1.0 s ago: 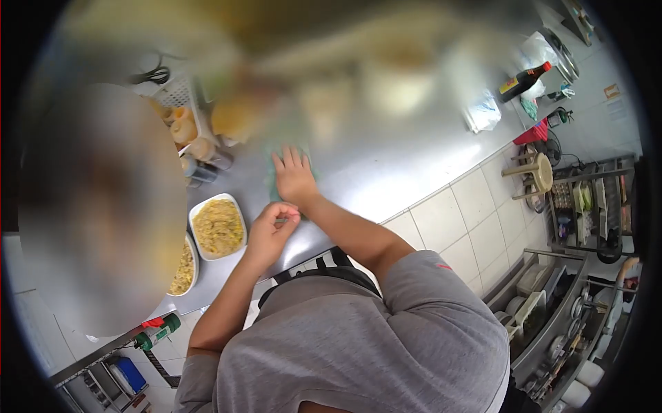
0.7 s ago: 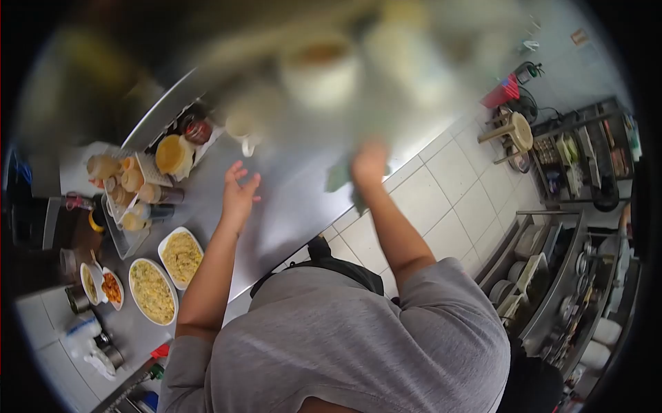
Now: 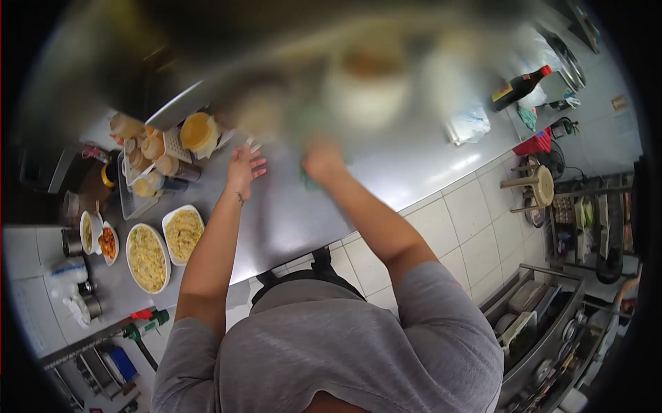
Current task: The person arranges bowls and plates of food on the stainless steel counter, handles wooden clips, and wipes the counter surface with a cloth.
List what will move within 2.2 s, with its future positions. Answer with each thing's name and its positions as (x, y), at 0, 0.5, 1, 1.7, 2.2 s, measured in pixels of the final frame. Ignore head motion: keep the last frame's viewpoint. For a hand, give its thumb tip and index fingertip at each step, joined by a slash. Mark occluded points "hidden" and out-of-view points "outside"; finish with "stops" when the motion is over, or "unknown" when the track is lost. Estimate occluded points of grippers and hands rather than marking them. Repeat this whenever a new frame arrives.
green cleaning cloth: (316, 148) (423, 213) (287, 213) (317, 172) (317, 172)
clear plastic bag: hidden hidden hidden (483, 118) (465, 131)
left hand: (246, 146)/(253, 150) (278, 220)/(291, 219) (298, 230)/(286, 204) (430, 168)/(413, 148) (441, 157)/(426, 145)
right hand: (311, 160)/(310, 142) (429, 204)/(431, 195) (413, 203)/(422, 186) (478, 127)/(480, 114) (468, 159)/(462, 157)

